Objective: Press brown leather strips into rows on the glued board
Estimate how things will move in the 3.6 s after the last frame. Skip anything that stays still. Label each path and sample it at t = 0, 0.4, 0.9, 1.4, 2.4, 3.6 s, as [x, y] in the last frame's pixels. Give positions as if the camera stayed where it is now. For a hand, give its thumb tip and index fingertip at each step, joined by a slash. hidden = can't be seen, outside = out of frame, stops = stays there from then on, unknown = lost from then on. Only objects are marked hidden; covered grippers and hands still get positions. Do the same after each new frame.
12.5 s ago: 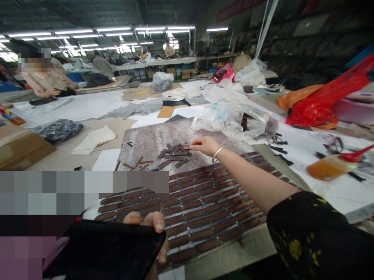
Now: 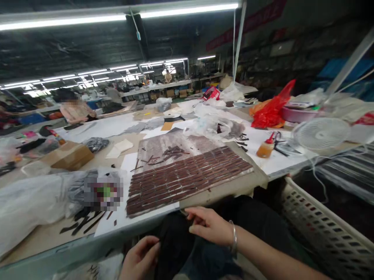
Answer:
brown leather strip: hidden [210, 184] [220, 167] [206, 155] stops
left hand: [168, 236]/[168, 238] [210, 186]/[208, 188] [214, 170]/[215, 173] [200, 162]/[203, 159] [202, 164]/[206, 158] [203, 163]/[206, 159]
right hand: [192, 232]/[184, 213] [213, 184]/[211, 186] [226, 162]/[225, 166] [212, 152]/[212, 155] stops

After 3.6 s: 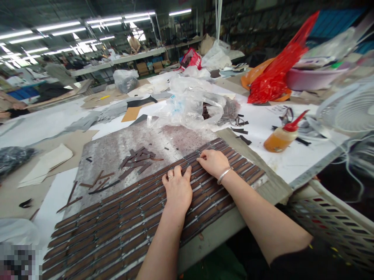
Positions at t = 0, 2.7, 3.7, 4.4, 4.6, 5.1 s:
brown leather strip: hidden hidden hidden [164, 203] [178, 189] [191, 153]

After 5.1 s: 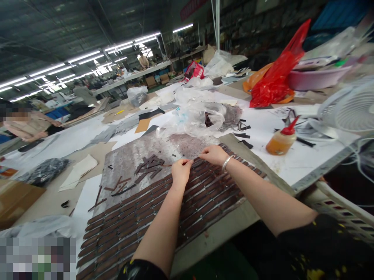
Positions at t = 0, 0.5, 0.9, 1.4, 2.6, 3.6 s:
left hand: [192, 161]/[191, 163] [191, 161]/[191, 164] [192, 161]/[191, 164] [191, 161]/[190, 163] [188, 169]/[193, 163] [186, 169]/[191, 163]
right hand: [200, 156]/[202, 160] [199, 157]/[201, 157] [199, 157]/[201, 157] [199, 157]/[201, 157] [198, 158]/[199, 158] [195, 160]/[198, 153]

